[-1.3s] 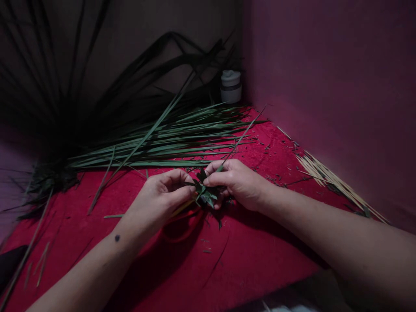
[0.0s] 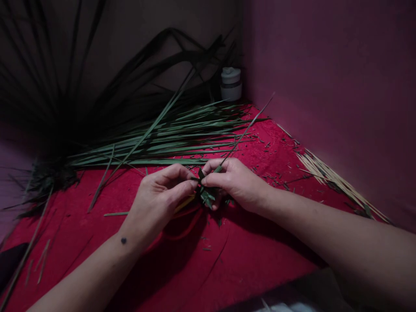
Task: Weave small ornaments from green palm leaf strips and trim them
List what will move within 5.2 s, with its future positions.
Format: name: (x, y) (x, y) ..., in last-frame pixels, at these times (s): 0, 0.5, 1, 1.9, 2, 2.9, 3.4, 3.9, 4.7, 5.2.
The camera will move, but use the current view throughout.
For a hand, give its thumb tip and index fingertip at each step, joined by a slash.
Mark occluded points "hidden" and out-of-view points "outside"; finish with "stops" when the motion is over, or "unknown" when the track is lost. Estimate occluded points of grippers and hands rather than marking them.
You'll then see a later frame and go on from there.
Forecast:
woven green palm leaf ornament: (207, 190) (205, 187) (201, 188) (200, 186) (200, 185) (199, 178) (192, 182) (197, 191) (201, 194) (203, 196)
left hand: (200, 182)/(196, 184) (199, 177)/(196, 175) (201, 174)/(200, 181) (197, 174)/(195, 180) (194, 172)/(196, 176) (169, 162)/(176, 164) (175, 169)/(184, 172) (178, 172)/(187, 178) (178, 172)/(186, 189) (181, 172)/(187, 188)
right hand: (203, 183)/(203, 178) (205, 175)/(204, 180) (198, 185)/(197, 177) (198, 179)/(201, 174) (198, 177)/(201, 174) (201, 162)/(207, 166) (200, 171)/(195, 169) (197, 171)/(199, 175) (196, 172)/(202, 181) (195, 174)/(203, 183)

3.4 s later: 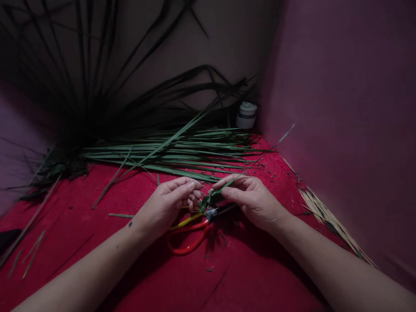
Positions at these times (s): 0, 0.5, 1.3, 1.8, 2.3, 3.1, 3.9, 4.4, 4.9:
woven green palm leaf ornament: (211, 198) (214, 208) (217, 212) (219, 214) (213, 226) (225, 216) (224, 187) stops
left hand: (198, 184)/(203, 188) (200, 187)/(205, 194) (200, 187)/(201, 203) (203, 188)/(203, 203) (204, 191)/(205, 200) (205, 189)/(199, 198) (196, 180)/(192, 187) (194, 180)/(193, 192) (199, 183)/(195, 193)
right hand: (222, 191)/(217, 187) (219, 190)/(217, 193) (217, 190)/(217, 199) (216, 192)/(218, 201) (211, 206)/(207, 213) (221, 187)/(206, 201) (213, 200)/(213, 189) (219, 192)/(215, 186) (224, 187)/(221, 187)

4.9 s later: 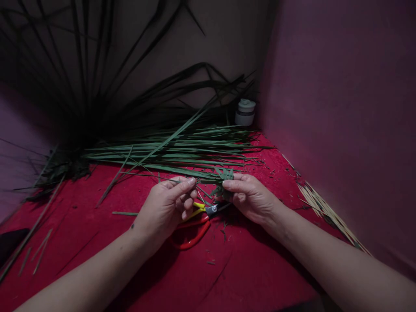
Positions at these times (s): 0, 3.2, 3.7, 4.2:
woven green palm leaf ornament: (224, 182) (238, 172) (236, 173) (235, 168)
scissors with red and yellow handles: (203, 215) (198, 190) (195, 192) (189, 195)
left hand: (198, 180)/(195, 190) (187, 208)/(191, 204) (176, 208)/(180, 208) (166, 206)/(176, 198)
right hand: (222, 184)/(220, 183) (235, 168)/(237, 168) stops

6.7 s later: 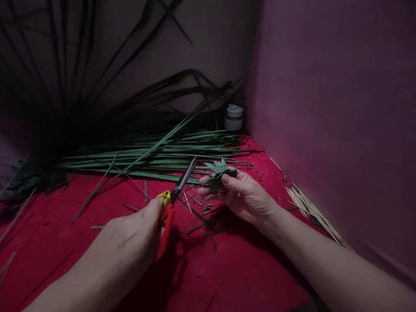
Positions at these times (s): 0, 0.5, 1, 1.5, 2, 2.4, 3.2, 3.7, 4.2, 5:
woven green palm leaf ornament: (219, 172) (221, 168) (224, 168) (197, 215) (194, 220) (202, 215) (218, 186) (217, 188) stops
scissors with red and yellow handles: (170, 201) (171, 211) (155, 197) (143, 189) (135, 178) (145, 180) (174, 201) (176, 206) (177, 209) (177, 213)
left hand: (158, 226)/(162, 223) (159, 236)/(163, 233) (178, 226)/(176, 212) (167, 200)/(166, 197) (170, 200)/(162, 187) (177, 200)/(169, 188) (169, 229)/(167, 224) (163, 230)/(161, 238) unknown
right hand: (223, 177)/(214, 178) (220, 179)/(218, 173) (214, 183)/(217, 173) (205, 212)/(187, 198) (201, 203)/(196, 212) (197, 215)/(196, 208) (215, 184)/(224, 181) (214, 186)/(222, 183) (214, 188)/(218, 185) (216, 187)/(209, 180)

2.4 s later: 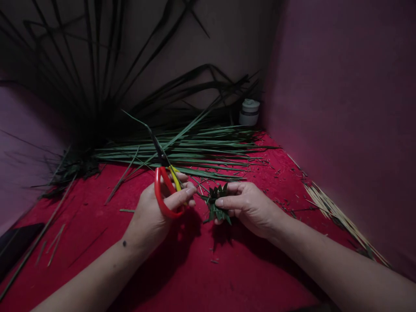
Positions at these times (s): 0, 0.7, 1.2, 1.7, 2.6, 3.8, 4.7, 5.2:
woven green palm leaf ornament: (218, 205) (234, 179) (233, 180) (233, 183) (232, 180) (237, 176) (243, 171) (242, 172)
scissors with red and yellow handles: (168, 169) (191, 191) (194, 196) (193, 198) (193, 202) (188, 187) (196, 199) (196, 201)
left hand: (196, 189)/(188, 178) (187, 216)/(185, 211) (182, 216)/(181, 223) unknown
right hand: (215, 204)/(212, 198) (231, 177)/(240, 174) (231, 179)/(238, 176) (230, 181)/(234, 178) (233, 180)/(227, 173) (235, 174)/(234, 169) (242, 172)/(239, 165) (243, 174)/(237, 166)

